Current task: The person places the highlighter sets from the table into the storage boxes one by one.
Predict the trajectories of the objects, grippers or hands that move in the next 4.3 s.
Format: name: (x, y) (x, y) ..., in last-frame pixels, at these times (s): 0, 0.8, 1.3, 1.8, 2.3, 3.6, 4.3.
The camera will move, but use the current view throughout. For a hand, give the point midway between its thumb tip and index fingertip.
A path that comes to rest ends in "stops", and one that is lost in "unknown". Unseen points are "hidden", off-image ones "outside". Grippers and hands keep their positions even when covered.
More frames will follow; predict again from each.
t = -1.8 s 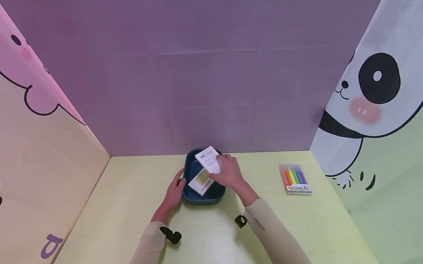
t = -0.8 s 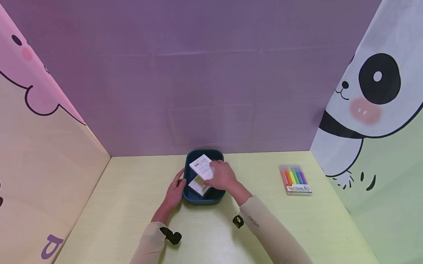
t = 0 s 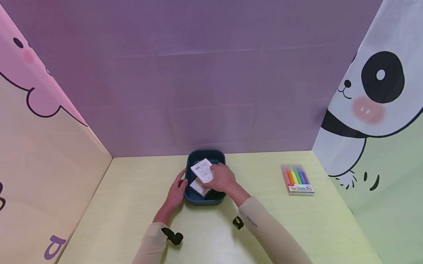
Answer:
right hand: (202, 176) (204, 171) (207, 169) (213, 169) (222, 168) (248, 164) (264, 164)

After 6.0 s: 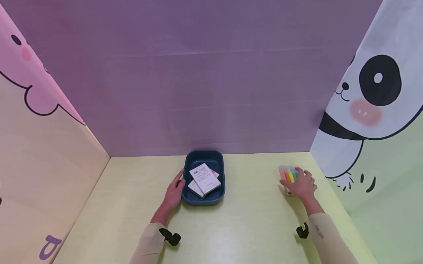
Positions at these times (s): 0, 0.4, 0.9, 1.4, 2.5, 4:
clear pack of rainbow highlighters: (294, 180) (294, 180) (295, 180) (294, 180) (290, 176) (266, 169)
right hand: (281, 173) (281, 177) (283, 181) (284, 182) (282, 179) (261, 172)

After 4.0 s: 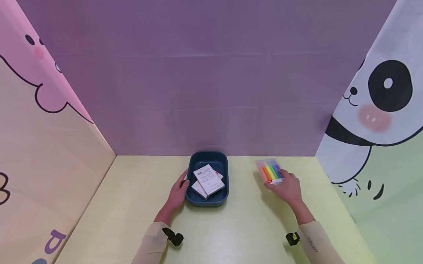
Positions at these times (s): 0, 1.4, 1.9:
clear pack of rainbow highlighters: (271, 172) (256, 167) (247, 165)
right hand: (265, 175) (251, 171) (243, 169)

